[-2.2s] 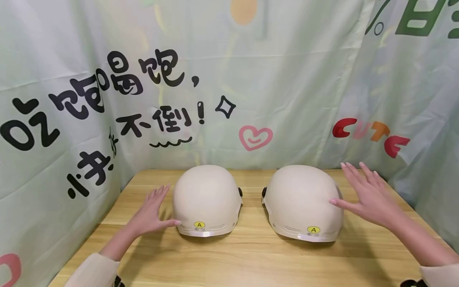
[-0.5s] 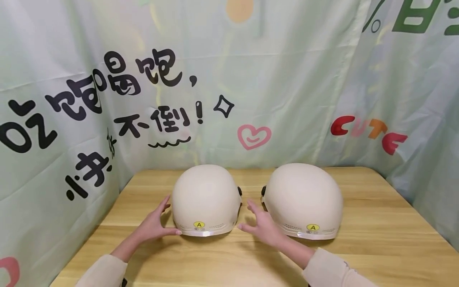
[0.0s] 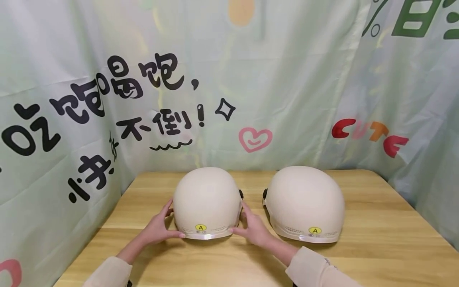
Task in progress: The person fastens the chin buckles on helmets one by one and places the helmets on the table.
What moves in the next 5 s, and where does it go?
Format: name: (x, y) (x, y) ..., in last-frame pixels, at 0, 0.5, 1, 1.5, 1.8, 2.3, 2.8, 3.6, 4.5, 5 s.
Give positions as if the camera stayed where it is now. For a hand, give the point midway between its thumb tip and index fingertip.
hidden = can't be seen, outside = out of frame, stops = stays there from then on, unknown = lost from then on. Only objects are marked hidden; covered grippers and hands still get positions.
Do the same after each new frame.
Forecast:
cream helmet with chin strap: (207, 203) (207, 203) (208, 200) (207, 190) (206, 185) (204, 177) (205, 184) (204, 191) (205, 194) (205, 199)
left hand: (182, 217) (183, 218) (183, 215) (179, 204) (178, 195) (177, 180) (177, 172) (182, 164) (185, 162) (188, 168)
right hand: (237, 214) (236, 218) (236, 212) (236, 203) (236, 194) (234, 182) (234, 178) (240, 172) (236, 175) (237, 177)

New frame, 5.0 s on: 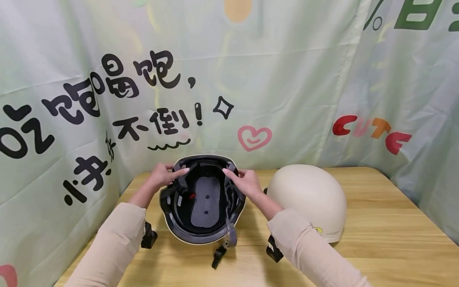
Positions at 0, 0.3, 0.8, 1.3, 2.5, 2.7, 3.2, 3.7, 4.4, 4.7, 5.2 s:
left hand: (185, 168) (181, 172) (177, 175) (185, 178) (197, 200) (197, 202) (197, 204) (197, 205) (198, 207) (202, 201) (202, 192)
right hand: (235, 177) (234, 175) (235, 179) (235, 180) (237, 182) (237, 181) (235, 180) (234, 180) (232, 183) (237, 185) (241, 188)

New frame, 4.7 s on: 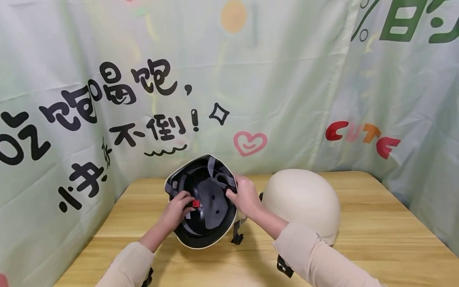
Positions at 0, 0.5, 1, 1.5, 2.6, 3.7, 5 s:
left hand: (198, 205) (198, 196) (198, 193) stops
right hand: (233, 189) (237, 192) (238, 195) (237, 189) (240, 239) (233, 247) (239, 250)

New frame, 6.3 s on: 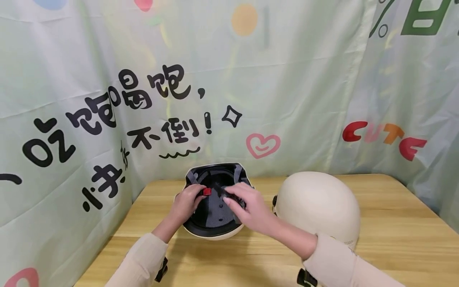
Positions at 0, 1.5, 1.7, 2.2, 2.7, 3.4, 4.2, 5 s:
right hand: (226, 197) (225, 184) (224, 186) (223, 189) (223, 190) (223, 190) (220, 195) (218, 199)

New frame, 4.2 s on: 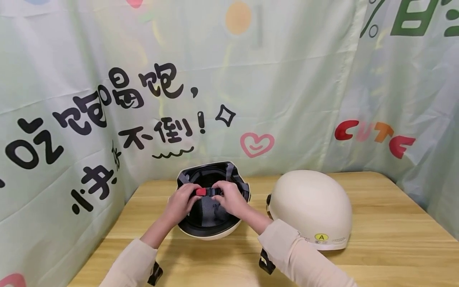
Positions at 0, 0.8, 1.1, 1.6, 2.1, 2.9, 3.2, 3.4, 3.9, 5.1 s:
left hand: (205, 194) (204, 200) (204, 201) (204, 201) (204, 193) (189, 177) (171, 175) (171, 179) (183, 182) (183, 180)
right hand: (214, 194) (212, 199) (211, 200) (209, 200) (210, 194) (230, 169) (243, 166) (244, 172) (243, 176) (245, 179)

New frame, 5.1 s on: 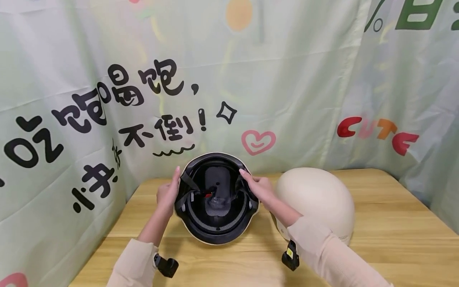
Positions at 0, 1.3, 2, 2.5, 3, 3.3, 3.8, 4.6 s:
cream helmet with chin strap: (217, 199) (209, 182) (210, 183) (210, 184) (213, 186) (212, 186) (212, 189) (207, 201)
left hand: (184, 178) (169, 176) (171, 180) (179, 184) (181, 185) (181, 189) (180, 195) (177, 205)
right hand: (247, 177) (243, 177) (247, 181) (248, 182) (250, 188) (246, 192) (246, 196) (238, 209)

